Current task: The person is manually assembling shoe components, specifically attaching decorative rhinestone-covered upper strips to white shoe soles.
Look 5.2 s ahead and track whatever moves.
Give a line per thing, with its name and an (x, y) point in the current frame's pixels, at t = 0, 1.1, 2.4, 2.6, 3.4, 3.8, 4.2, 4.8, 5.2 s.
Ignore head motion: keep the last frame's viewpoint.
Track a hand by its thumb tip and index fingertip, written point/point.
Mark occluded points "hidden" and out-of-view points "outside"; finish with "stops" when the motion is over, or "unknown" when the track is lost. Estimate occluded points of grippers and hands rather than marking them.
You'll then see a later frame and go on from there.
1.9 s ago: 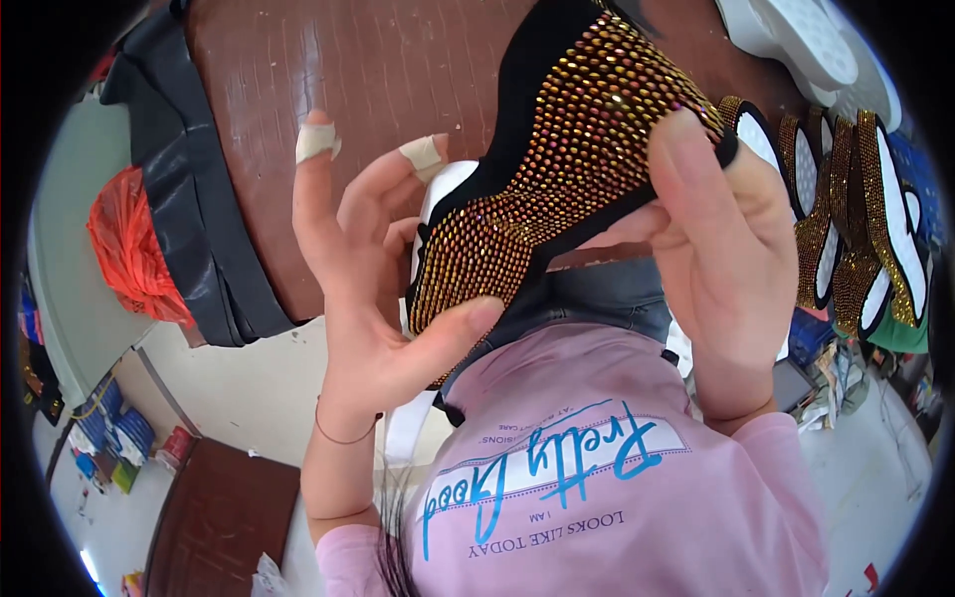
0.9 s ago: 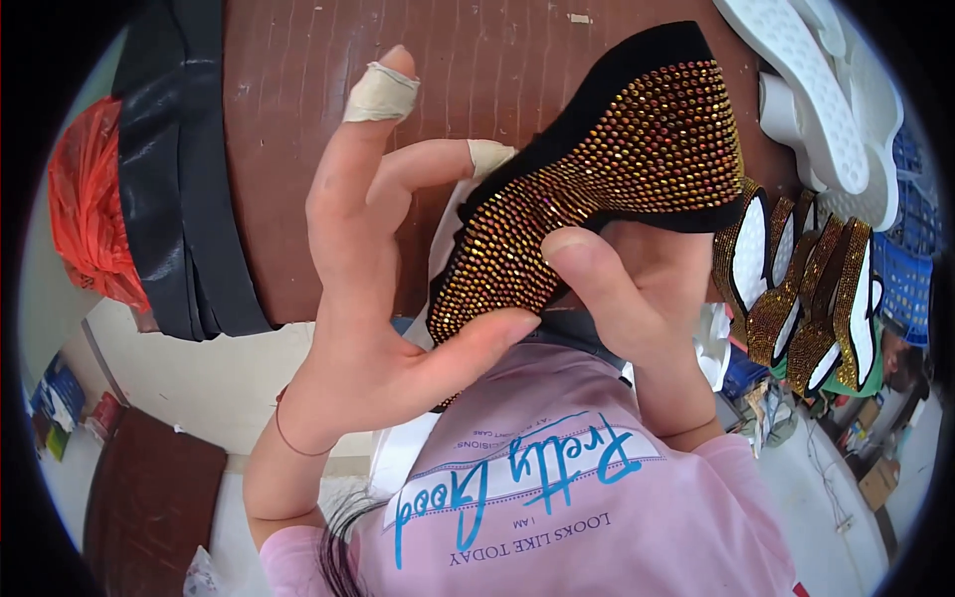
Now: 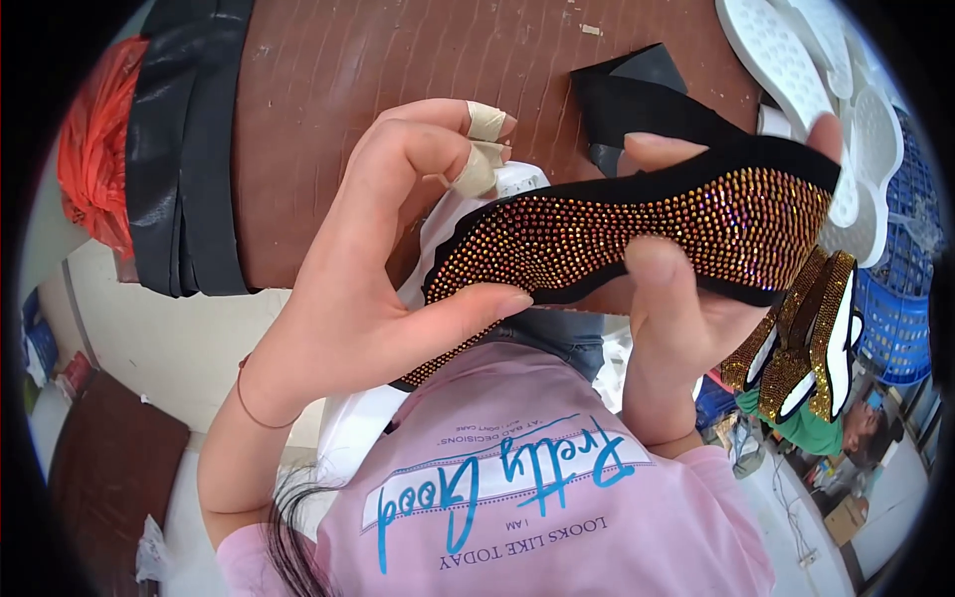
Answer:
black rhinestone-covered strip: (686, 224) (697, 329) (709, 311) (694, 292) (691, 245) (714, 331) (625, 253) (616, 241) (646, 276)
white wedge shoe sole: (425, 284) (427, 283) (436, 296) (434, 298) (423, 285) (428, 292) (437, 279) (433, 271) (463, 258)
left hand: (502, 304)/(485, 170) (485, 323)/(449, 180) (468, 329)/(423, 281) (478, 334)/(426, 278) (449, 323)/(419, 283) (442, 318)/(414, 283) (436, 314)/(417, 278) (454, 294)/(440, 259) (454, 308)/(421, 270)
right hand: (630, 242)/(807, 121) (516, 365)/(490, 327) (522, 384)/(550, 378) (542, 306)/(565, 279) (544, 356)/(565, 282) (520, 424)/(527, 376) (543, 323)/(583, 175) (533, 284)/(590, 131) (537, 298)/(588, 130)

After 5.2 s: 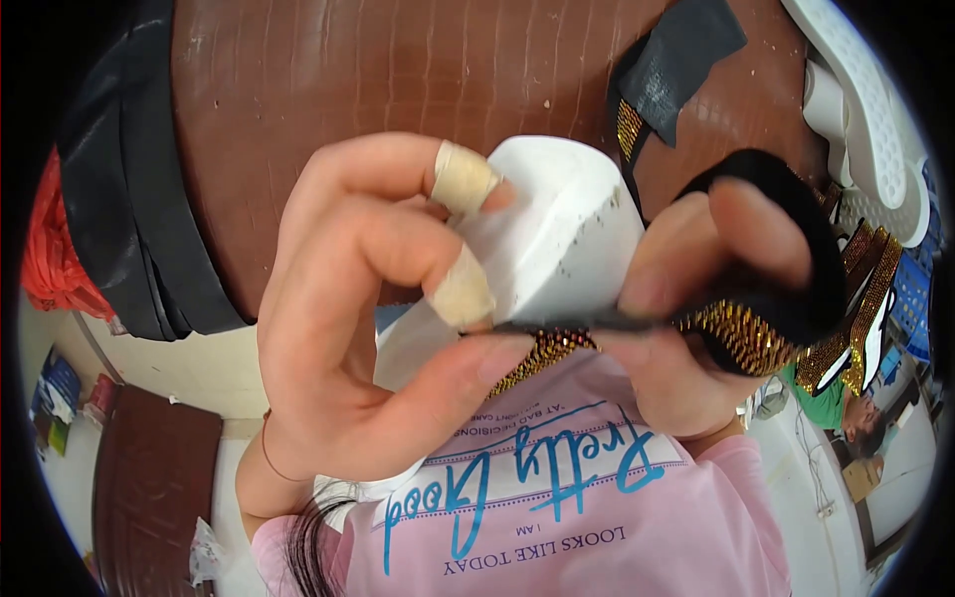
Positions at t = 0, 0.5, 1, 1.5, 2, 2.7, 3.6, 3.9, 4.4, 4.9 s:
black rhinestone-covered strip: (754, 325) (738, 274) (737, 236) (757, 274) (766, 254) (730, 214) (730, 207) (726, 203) (705, 202) (705, 191)
white wedge shoe sole: (507, 276) (523, 241) (542, 218) (554, 224) (566, 198) (559, 174) (579, 166) (573, 166) (519, 223) (517, 249)
left hand: (500, 344)/(452, 300) (524, 355)/(466, 300) (543, 340)/(506, 240) (538, 328)/(500, 251) (586, 326)/(536, 246) (537, 260)/(508, 189) (549, 207)/(525, 159) (548, 191)/(526, 152) (498, 294)/(479, 221) (528, 272)/(491, 198)
right hand: (604, 318)/(684, 98) (620, 315)/(683, 104) (626, 279)/(666, 84) (619, 314)/(655, 171) (628, 290)/(688, 226) (600, 261)/(628, 232) (605, 243)/(624, 215) (611, 234)/(630, 206) (616, 228)/(638, 175) (625, 225)/(639, 139)

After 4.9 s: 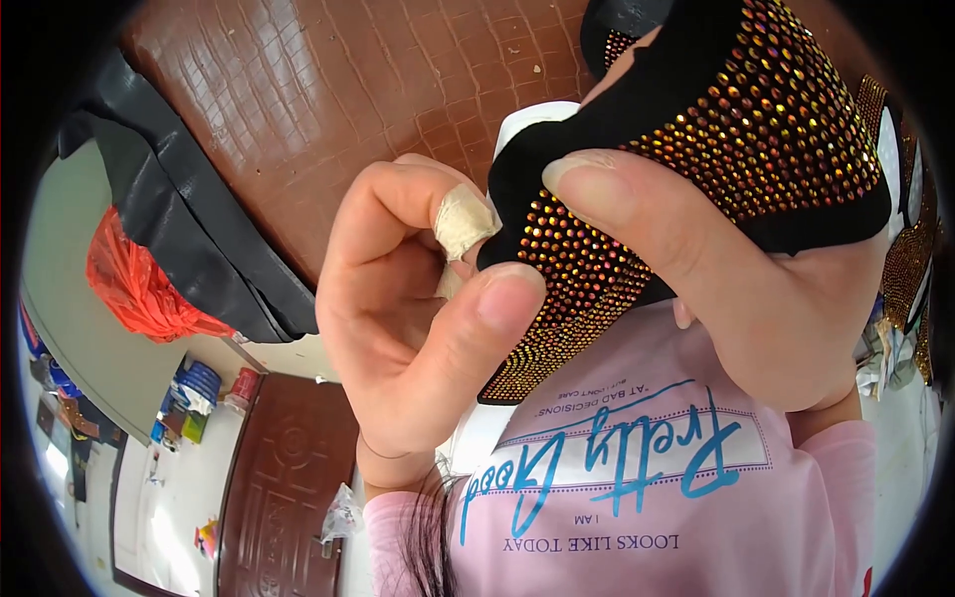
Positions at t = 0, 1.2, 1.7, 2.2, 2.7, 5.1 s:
black rhinestone-covered strip: (716, 142) (744, 170) (740, 207) (720, 164) (660, 179) (607, 231)
white wedge shoe sole: (500, 261) (538, 382) (539, 382) (556, 400) (544, 381) (529, 400)
left hand: (510, 284)/(470, 216) (544, 292)/(511, 98) (553, 286)/(541, 80) (604, 319)/(575, 42) (612, 286)/outside (573, 423)/(378, 15)
right hand: (605, 215)/(594, 103) (677, 281)/(684, 206) (687, 326)/(700, 230) (667, 281)/(693, 168) (619, 301)/(631, 192) (617, 332)/(672, 138)

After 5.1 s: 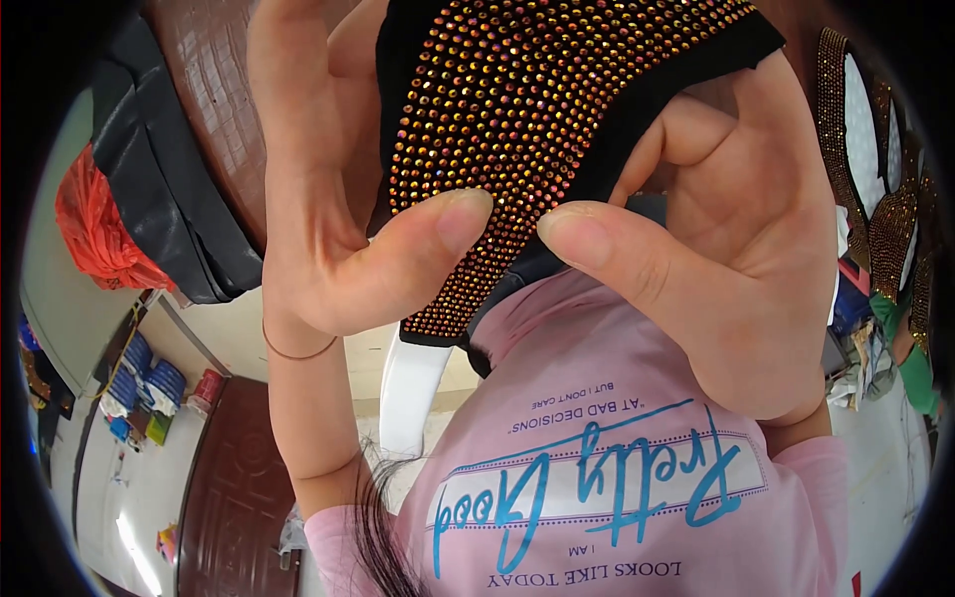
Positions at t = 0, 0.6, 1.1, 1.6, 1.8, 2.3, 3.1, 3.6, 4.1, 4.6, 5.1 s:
black rhinestone-covered strip: (530, 75) (514, 75) (504, 112) (501, 112) (504, 97) (504, 95) (509, 93) (534, 58) (538, 20) (514, 11) (611, 100)
white wedge shoe sole: (440, 306) (431, 316) (443, 311) (444, 305) (448, 304) (432, 312) (450, 297) (481, 277) (461, 253) (433, 282) (479, 418)
left hand: (454, 222)/outside (496, 233)/outside (516, 235)/outside (505, 225)/outside (506, 187)/outside (561, 233)/outside (536, 248)/outside (528, 139)/outside (489, 34)/outside (453, 108)/(402, 66) (548, 366)/(401, 104)
right hand: (564, 235)/(606, 14) (641, 78)/outside (558, 186)/outside (547, 188)/outside (544, 184)/outside (548, 186)/outside (573, 183)/outside (606, 175)/(617, 6) (571, 122)/(561, 39) (540, 80)/(552, 61) (624, 346)/(590, 69)

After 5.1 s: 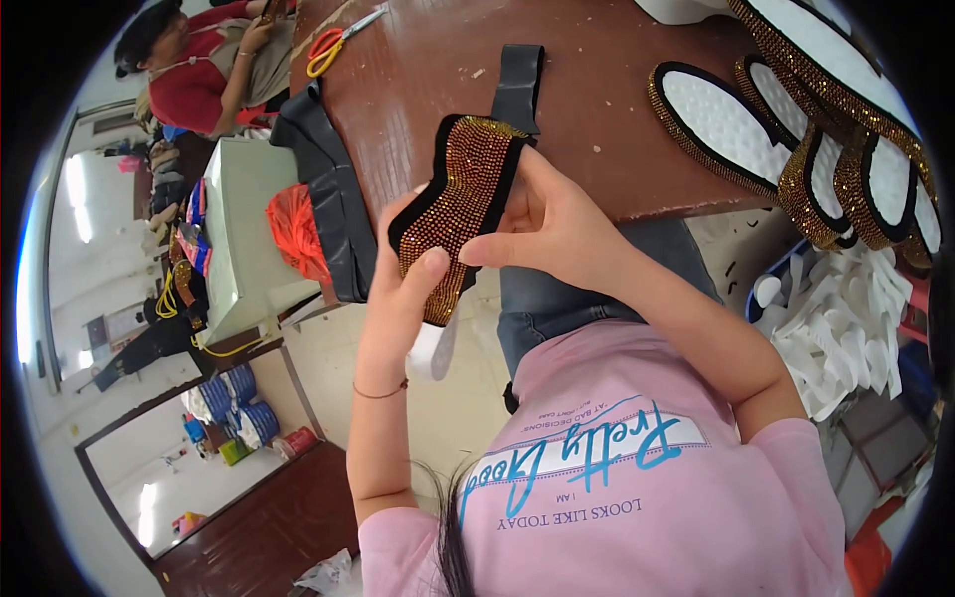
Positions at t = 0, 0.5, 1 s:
black rhinestone-covered strip: (466, 187) (476, 208) (722, 182)
white wedge shoe sole: (440, 291) (383, 242) (502, 252)
left hand: (450, 250)/(431, 197) (434, 337)/(383, 133) (545, 358)/(502, 125)
right hand: (476, 249)/(477, 181) (562, 197)/(417, 121) (773, 271)/outside

